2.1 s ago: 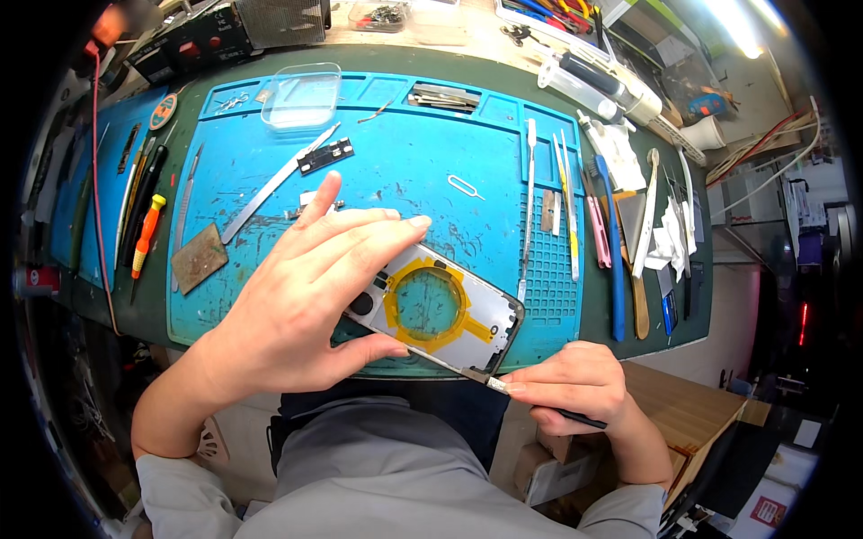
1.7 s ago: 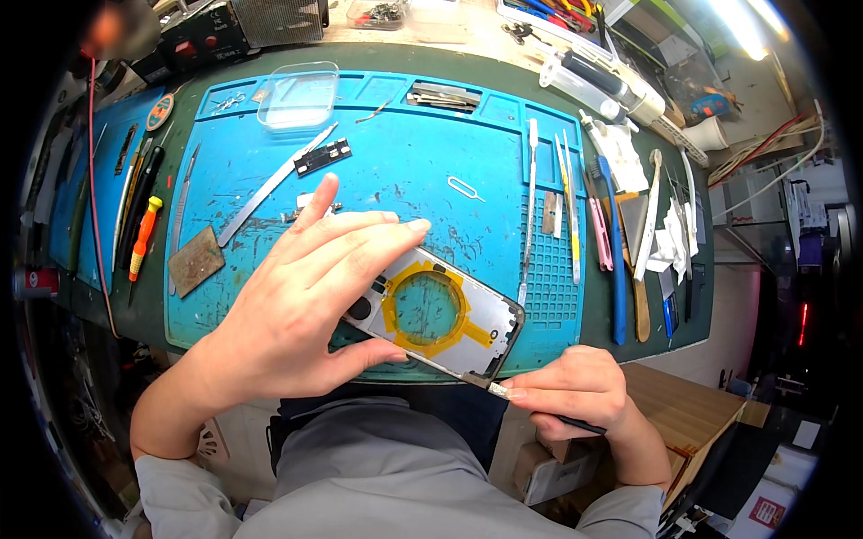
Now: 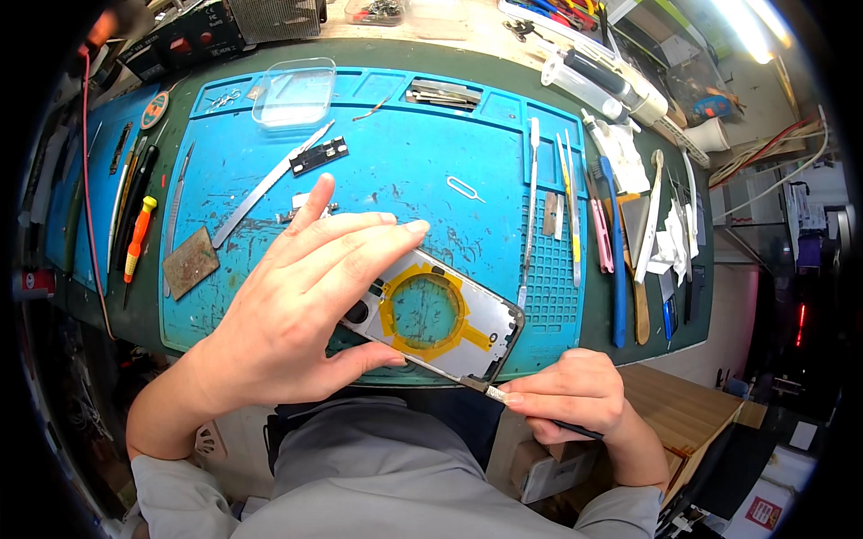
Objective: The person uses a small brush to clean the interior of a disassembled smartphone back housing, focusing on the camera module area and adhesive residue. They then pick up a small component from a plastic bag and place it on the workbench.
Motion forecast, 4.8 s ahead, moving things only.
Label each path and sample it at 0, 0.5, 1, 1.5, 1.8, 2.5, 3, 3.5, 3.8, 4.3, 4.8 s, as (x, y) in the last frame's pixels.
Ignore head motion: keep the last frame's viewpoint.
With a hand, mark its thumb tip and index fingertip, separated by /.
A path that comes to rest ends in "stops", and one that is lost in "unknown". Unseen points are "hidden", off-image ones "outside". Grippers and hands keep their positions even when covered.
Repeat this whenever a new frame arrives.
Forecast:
right hand: (520, 403)/(505, 402) (516, 406)/(498, 399) (530, 407)/(526, 394) (520, 417)/(511, 411) (522, 414)/(511, 407) (523, 412)/(510, 404) (520, 412)/(507, 404) (522, 411)/(506, 405) (517, 410)/(502, 403) (514, 410)/(498, 400) (506, 409)/(493, 397)

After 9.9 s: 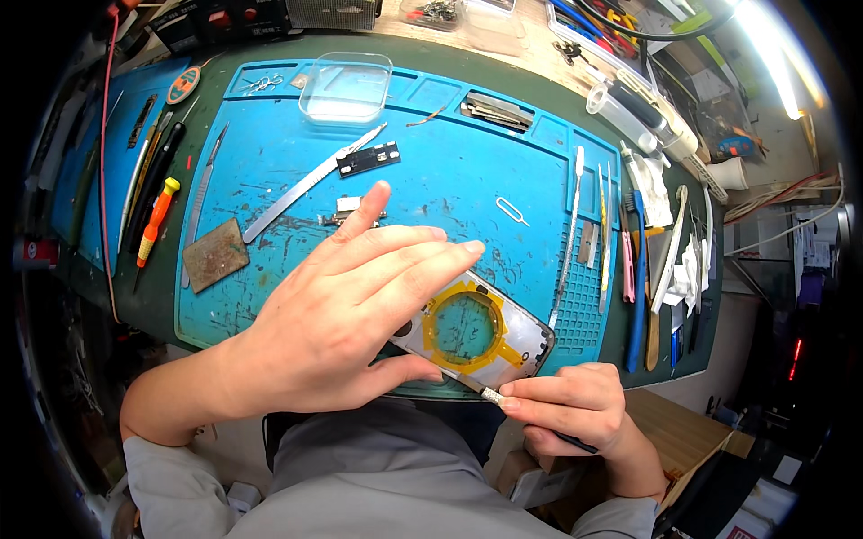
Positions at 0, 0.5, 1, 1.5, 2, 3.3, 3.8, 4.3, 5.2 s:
black-handled craft knife: (529, 415) (524, 414) (523, 413) (523, 415) (524, 413) (517, 414) (513, 412) stops
right hand: (524, 421)/(502, 405) (516, 418)/(497, 402) (515, 418)/(498, 401) (510, 421)/(498, 403) (522, 416)/(502, 404) (512, 412)/(492, 403) (508, 411)/(490, 399) (502, 407)/(482, 394) (506, 405)/(484, 396)

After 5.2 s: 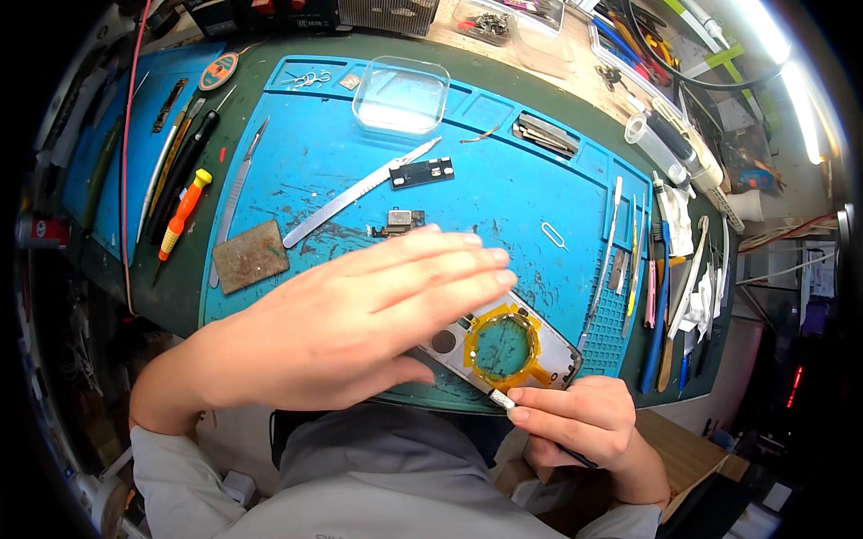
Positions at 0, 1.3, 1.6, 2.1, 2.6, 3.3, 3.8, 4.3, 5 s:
black-handled craft knife: (535, 423) (534, 429) (532, 428) (527, 424) (520, 421) (507, 411) (512, 408) stops
left hand: (427, 388)/(505, 281) (410, 361)/(461, 256) (406, 361)/(460, 256) (405, 359)/(457, 251) (403, 357)/(457, 245) (401, 352)/(456, 240) (403, 350)/(458, 244) (404, 349)/(463, 244) (400, 350)/(457, 240)
right hand: (528, 418)/(511, 410) (531, 427)/(510, 415) (528, 426)/(507, 415) (521, 420)/(502, 412) (512, 413)/(496, 405) (503, 411)/(484, 397) (507, 410)/(485, 393) (504, 407)/(485, 390) (512, 411)/(494, 392)

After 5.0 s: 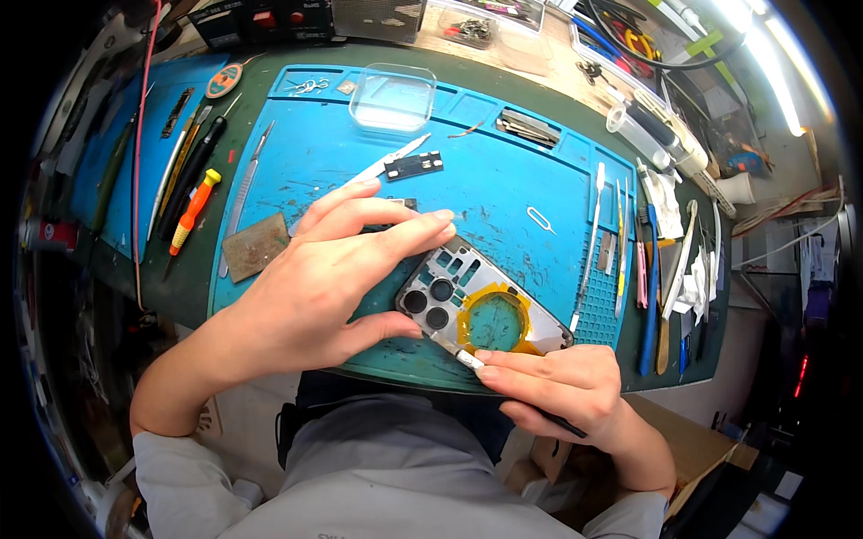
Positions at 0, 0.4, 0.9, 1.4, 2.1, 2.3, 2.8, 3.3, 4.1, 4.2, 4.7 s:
black-handled craft knife: (514, 389) (549, 412) (544, 415) (540, 417) (541, 415) (540, 416) (531, 416) (532, 415) (586, 400) (566, 441) (556, 434)
right hand: (510, 394)/(490, 371) (543, 407)/(528, 398) (536, 416)/(521, 405) (530, 419)/(517, 406) (532, 415)/(516, 404) (529, 414)/(515, 405) (524, 412)/(508, 404) (525, 410)/(511, 403) (547, 399)/(556, 374) (531, 431)/(539, 410) (536, 429)/(520, 421)

